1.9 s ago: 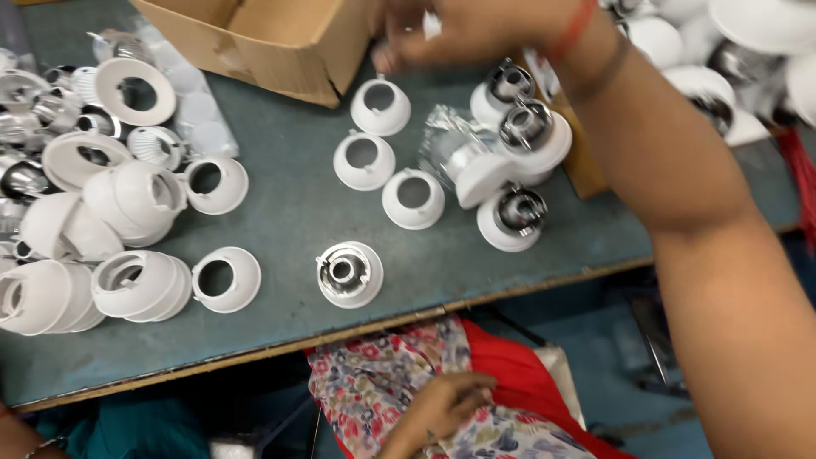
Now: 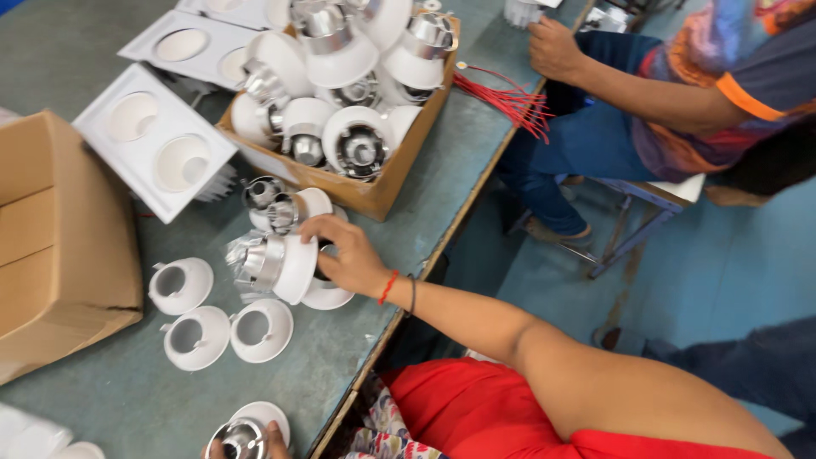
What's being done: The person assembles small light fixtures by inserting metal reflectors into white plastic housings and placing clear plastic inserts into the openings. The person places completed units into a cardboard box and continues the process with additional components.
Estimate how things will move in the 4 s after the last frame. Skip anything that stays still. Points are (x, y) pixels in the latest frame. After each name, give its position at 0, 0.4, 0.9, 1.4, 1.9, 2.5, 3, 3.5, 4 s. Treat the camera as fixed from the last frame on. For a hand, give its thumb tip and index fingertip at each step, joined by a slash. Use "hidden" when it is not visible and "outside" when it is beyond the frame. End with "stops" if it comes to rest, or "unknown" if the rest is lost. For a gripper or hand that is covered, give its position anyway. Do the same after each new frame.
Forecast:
assembled white and chrome fixture: hidden (254, 440) (258, 439) (30, 448) outside outside stops
bunch of white and chrome fixtures: (287, 269) (259, 292) (267, 290) (5, 231) (25, 285) (17, 302) stops
stacked white and chrome fixtures: (297, 213) (297, 213) (297, 213) (297, 213) (297, 213) (297, 213) (311, 215) (315, 217) (341, 226)
right hand: (312, 252)/(306, 239) (275, 263)/(277, 252) (278, 260)/(280, 250) (23, 183)/(28, 172) outside (119, 138)/(146, 141) (316, 244)/(290, 209) (313, 224)/(299, 190) (345, 258)/(334, 230)

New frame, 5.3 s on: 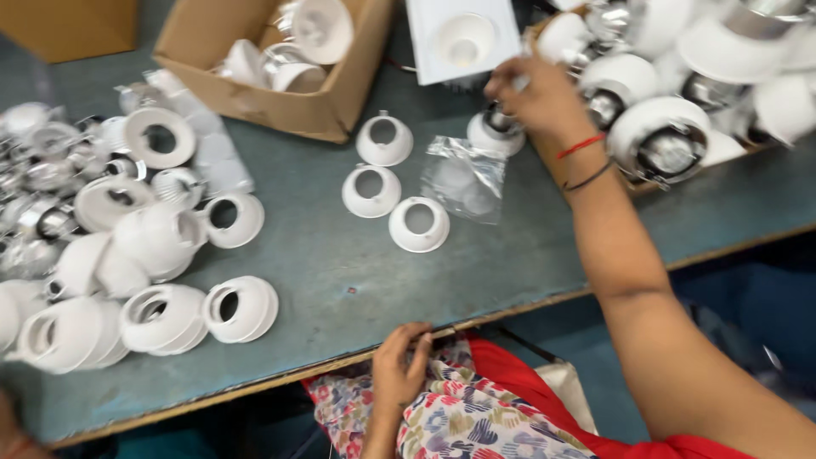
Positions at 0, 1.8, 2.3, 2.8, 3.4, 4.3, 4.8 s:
white plastic housing: (420, 223) (420, 223) (417, 222) (428, 248) (424, 245) (431, 243) (432, 274)
white plastic housing: (371, 190) (371, 190) (371, 190) (373, 216) stops
chrome metal reflector: hidden hidden hidden hidden hidden (493, 207) (444, 251)
right hand: (490, 89)/(493, 75) (501, 215)/(502, 214) (386, 210)/(382, 175) (389, 253)/(381, 234) (393, 243)/(388, 225) (483, 240)/(486, 182) (451, 281)/(440, 231)

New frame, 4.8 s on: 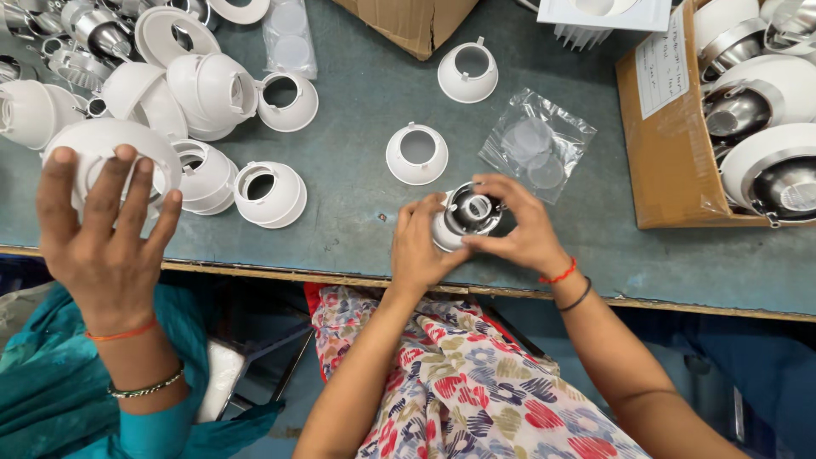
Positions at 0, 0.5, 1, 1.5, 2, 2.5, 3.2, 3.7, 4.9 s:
white plastic housing: (453, 228) (455, 233) (461, 228) (445, 233) (444, 232) (442, 231) (440, 229) (436, 222) (427, 243)
chrome metal reflector: (473, 210) (464, 221) (472, 220) (455, 223) (453, 222) (452, 217) (456, 217) (454, 208) (432, 236)
left hand: (469, 243)/(445, 201) (466, 257)/(439, 194) (469, 255)/(450, 193) (453, 260)/(440, 194) (454, 258)/(435, 197) (452, 257)/(429, 201) (451, 255)/(432, 199) (443, 246)/(425, 195) (454, 261)/(423, 209)
right hand: (469, 241)/(477, 189) (459, 251)/(464, 201) (465, 248)/(468, 198) (445, 253)/(453, 203) (451, 251)/(448, 198) (446, 252)/(435, 223) (450, 249)/(439, 228) (441, 236)/(435, 215) (549, 159)/(480, 129)

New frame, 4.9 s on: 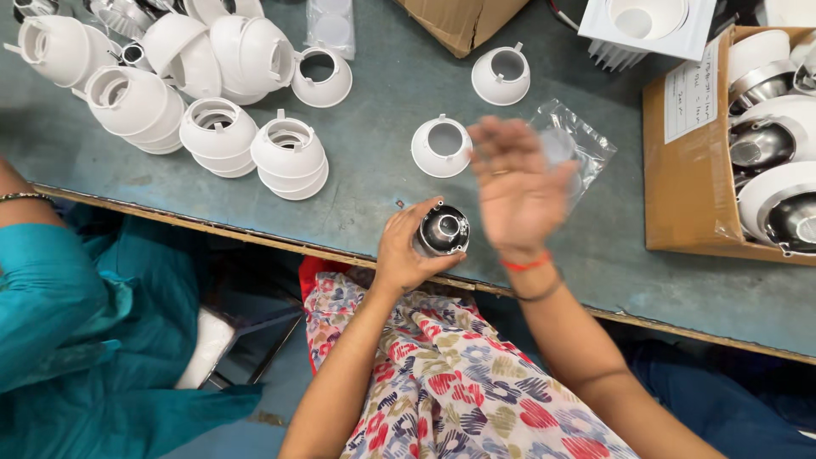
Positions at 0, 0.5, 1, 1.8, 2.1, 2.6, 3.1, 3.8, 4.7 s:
white plastic housing: (437, 236) (437, 238) (425, 219) (460, 240) (458, 240) (458, 238) outside hidden hidden
white plastic housing: (442, 147) (442, 147) (442, 147) (442, 147) (442, 147) (442, 147) (442, 147) (442, 194) (418, 197)
chrome metal reflector: (444, 229) (443, 232) (430, 207) (460, 237) (462, 237) (460, 235) hidden hidden hidden
left hand: (461, 257)/(439, 201) (459, 256)/(436, 202) (456, 246)/(401, 207) (472, 262)/(462, 209) (470, 260)/(462, 208) (473, 259)/(460, 204) outside (463, 217)/(437, 164) outside
right hand: (572, 166)/(509, 128) (517, 171)/(454, 143) (436, 266)/(458, 212) (601, 208)/(557, 157) (568, 202)/(517, 142) (559, 220)/(533, 172) (539, 206)/(528, 196) (469, 155)/(468, 148) outside

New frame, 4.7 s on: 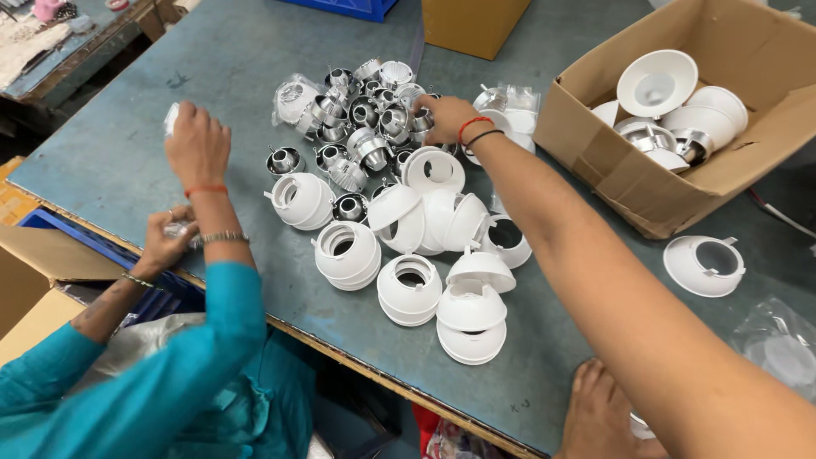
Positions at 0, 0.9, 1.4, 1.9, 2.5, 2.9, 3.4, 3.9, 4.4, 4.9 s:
white plastic housing: (637, 421) (658, 409) (658, 427) (659, 448) outside outside outside outside outside outside
chrome metal reflector: hidden (583, 163) (784, 454) outside outside outside outside outside outside outside
chrome metal reflector: hidden (538, 197) outside outside (777, 456) stops
left hand: (224, 119)/(251, 97) (663, 425)/(635, 372) (638, 417)/(616, 359) (620, 448)/(605, 378) outside/(601, 395) outside/(606, 398) outside/(596, 412) outside/(594, 416) outside/(602, 388) outside/(597, 388)
right hand: (417, 147)/(400, 105) (544, 171)/(553, 143) (739, 456)/(739, 416) outside outside outside outside outside/(627, 457) outside/(629, 419) outside/(628, 414)

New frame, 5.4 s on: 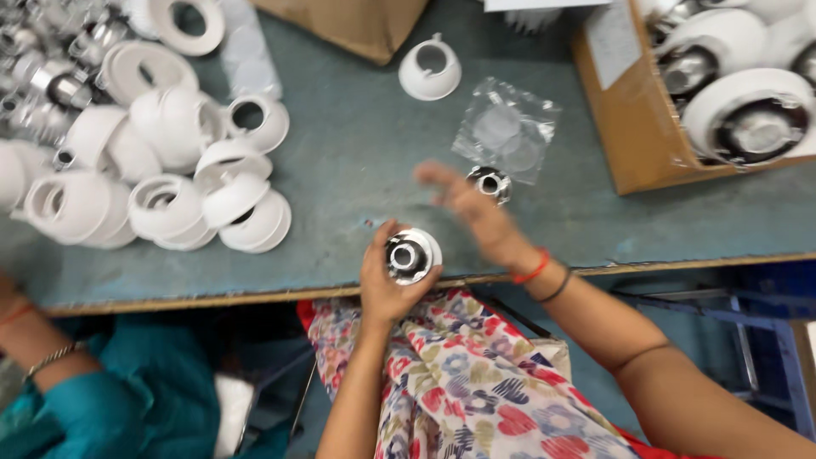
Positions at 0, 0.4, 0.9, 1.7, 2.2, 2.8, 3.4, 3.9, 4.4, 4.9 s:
white plastic housing: (413, 256) (409, 258) (407, 254) outside outside hidden hidden hidden hidden hidden
white plastic housing: (430, 70) (430, 70) (430, 70) (431, 69) (406, 110) (383, 212) (432, 237) stops
chrome metal reflector: (407, 256) (405, 259) (404, 254) outside outside hidden hidden hidden hidden hidden
chrome metal reflector: (487, 186) (487, 186) (487, 186) (453, 220) (447, 228) (453, 232) (451, 229) (442, 239) (452, 234) (446, 233)
left hand: (437, 266)/(392, 219) (439, 266)/(397, 218) (434, 261)/(383, 212) (436, 103)/(431, 69) (404, 123)/(404, 109) (386, 239)/(368, 213) (445, 267)/(420, 202) stops
right hand: (455, 201)/(424, 167) (453, 184)/(394, 142) (450, 210)/(402, 178) (452, 248)/(456, 232) (453, 253)/(452, 240) (453, 260)/(448, 214) (441, 258)/(442, 206) (423, 266)/(434, 219) (433, 258)/(445, 214) (432, 259)/(436, 214)

